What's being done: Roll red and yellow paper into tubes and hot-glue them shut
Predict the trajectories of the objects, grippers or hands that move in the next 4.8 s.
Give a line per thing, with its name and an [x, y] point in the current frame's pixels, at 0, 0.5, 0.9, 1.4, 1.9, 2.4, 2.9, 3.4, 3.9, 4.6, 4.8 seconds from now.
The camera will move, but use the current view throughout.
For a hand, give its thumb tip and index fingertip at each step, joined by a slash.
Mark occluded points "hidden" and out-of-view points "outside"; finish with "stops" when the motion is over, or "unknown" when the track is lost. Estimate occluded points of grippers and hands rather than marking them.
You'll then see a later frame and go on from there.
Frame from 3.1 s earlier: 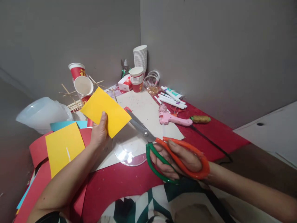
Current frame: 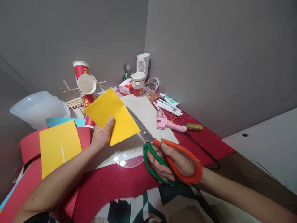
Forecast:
scissors with orange and green handles: [153, 142] [155, 141] [153, 141] [153, 141] [154, 139] [156, 136] [155, 136] [156, 137] [160, 134] [139, 105] [132, 101]
yellow paper sheet: [113, 116] [113, 116] [115, 117] [117, 119] [121, 122] [122, 123] [124, 127] [125, 128] [129, 132] [138, 148] [136, 146]
left hand: [112, 118]/[110, 109] [113, 117]/[111, 109] [115, 116]/[114, 111] [117, 119]/[115, 112] [121, 123]/[119, 115] [121, 124]/[118, 114] [124, 125]/[120, 116] [126, 127]/[122, 118] [130, 131]/[127, 121] [140, 146]/[141, 138] [138, 145]/[140, 137]
right hand: [157, 141]/[153, 163] [162, 140]/[153, 162] [158, 139]/[152, 162] [156, 141]/[152, 160] [157, 139]/[151, 158] [159, 134]/[153, 157] [160, 134]/[151, 155] [163, 134]/[151, 156] [165, 131]/[159, 151] [136, 105]/[144, 110] [132, 102]/[137, 102]

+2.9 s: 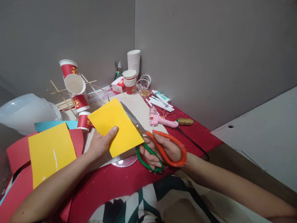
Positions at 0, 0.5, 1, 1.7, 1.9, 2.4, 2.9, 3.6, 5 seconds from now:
scissors with orange and green handles: [145, 135] [146, 136] [149, 133] [131, 104] [124, 100] stops
yellow paper sheet: [116, 127] [117, 129] [122, 132] [131, 148] [129, 146] [121, 131] [120, 130] [120, 130] [118, 125]
pink hot glue gun: [159, 120] [159, 120] [159, 120] [159, 120] [159, 120] [159, 120] [157, 119] [155, 86] [149, 98]
left hand: [116, 126]/[112, 116] [117, 127]/[114, 118] [122, 131]/[120, 121] [132, 146]/[134, 137] [130, 145]/[133, 136] [122, 133]/[122, 122] [121, 132]/[120, 120] [121, 132]/[121, 120] [120, 128]/[120, 124]
right hand: [151, 133]/[144, 153] [154, 132]/[143, 155] [156, 129]/[151, 149] [128, 104]/[137, 108] [124, 101]/[130, 101] [147, 102]/[147, 101] [160, 122]/[164, 122] [155, 94]/[155, 92] [150, 98]/[151, 98]

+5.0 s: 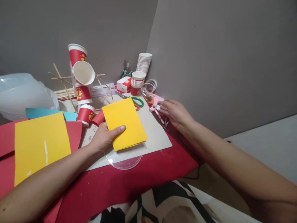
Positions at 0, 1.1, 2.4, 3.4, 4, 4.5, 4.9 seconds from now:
yellow paper sheet: [124, 123] [162, 95] [130, 121] [122, 121] [126, 117] [126, 120] [127, 123]
yellow paper sheet: hidden [121, 127] [33, 138] stops
left hand: [127, 127]/[126, 123] [119, 121]/[117, 117] [119, 121]/[118, 117] [121, 126]/[120, 125] [121, 124]/[120, 120] [119, 123]/[120, 113] [120, 131]/[125, 114]
right hand: [158, 102]/[158, 102] [160, 102]/[160, 98] [136, 122]/[132, 115] [133, 127]/[132, 125] [133, 118]/[134, 120] [132, 119]/[133, 122] [132, 121]/[136, 126]

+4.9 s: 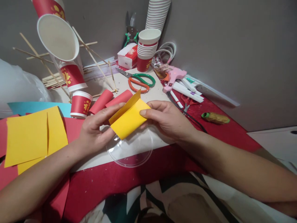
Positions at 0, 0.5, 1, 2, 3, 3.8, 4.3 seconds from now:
yellow paper sheet: [130, 116] [133, 123] [134, 128] [131, 118] [137, 134] [137, 132] [133, 125]
left hand: [122, 127]/[125, 104] [122, 133]/[131, 118] [121, 132]/[133, 126] [119, 126]/[117, 116] unknown
right hand: [138, 113]/[144, 118] [142, 111]/[146, 118] [136, 118]/[140, 122] [148, 113]/[143, 108] [144, 131]/[137, 112] [145, 129]/[147, 131] [135, 130]/[143, 133]

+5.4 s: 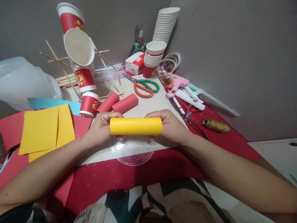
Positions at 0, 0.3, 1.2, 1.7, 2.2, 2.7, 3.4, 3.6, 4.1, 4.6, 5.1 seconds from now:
yellow paper sheet: [136, 126] [138, 130] [145, 120] [139, 126] [137, 106] [137, 109] [134, 110] [134, 111] [133, 111] [135, 114] [139, 110]
left hand: [132, 128]/[127, 130] [129, 129]/[129, 129] [116, 102]/[117, 115] [126, 116]/[122, 125] [122, 111]/[122, 121] [123, 112]/[123, 119] [127, 114]/[130, 121] [128, 116]/[130, 122] [129, 117]/[130, 121] [130, 120]/[132, 123] [128, 116]/[128, 113]
right hand: [141, 134]/[145, 131] [140, 133]/[139, 127] [155, 119]/[146, 116] [151, 119]/[141, 115] [162, 99]/[148, 103] [148, 110]/[143, 104] [146, 112]/[140, 107] [146, 113]/[140, 107] [144, 115]/[137, 109] [141, 118]/[136, 114] [143, 112]/[140, 110]

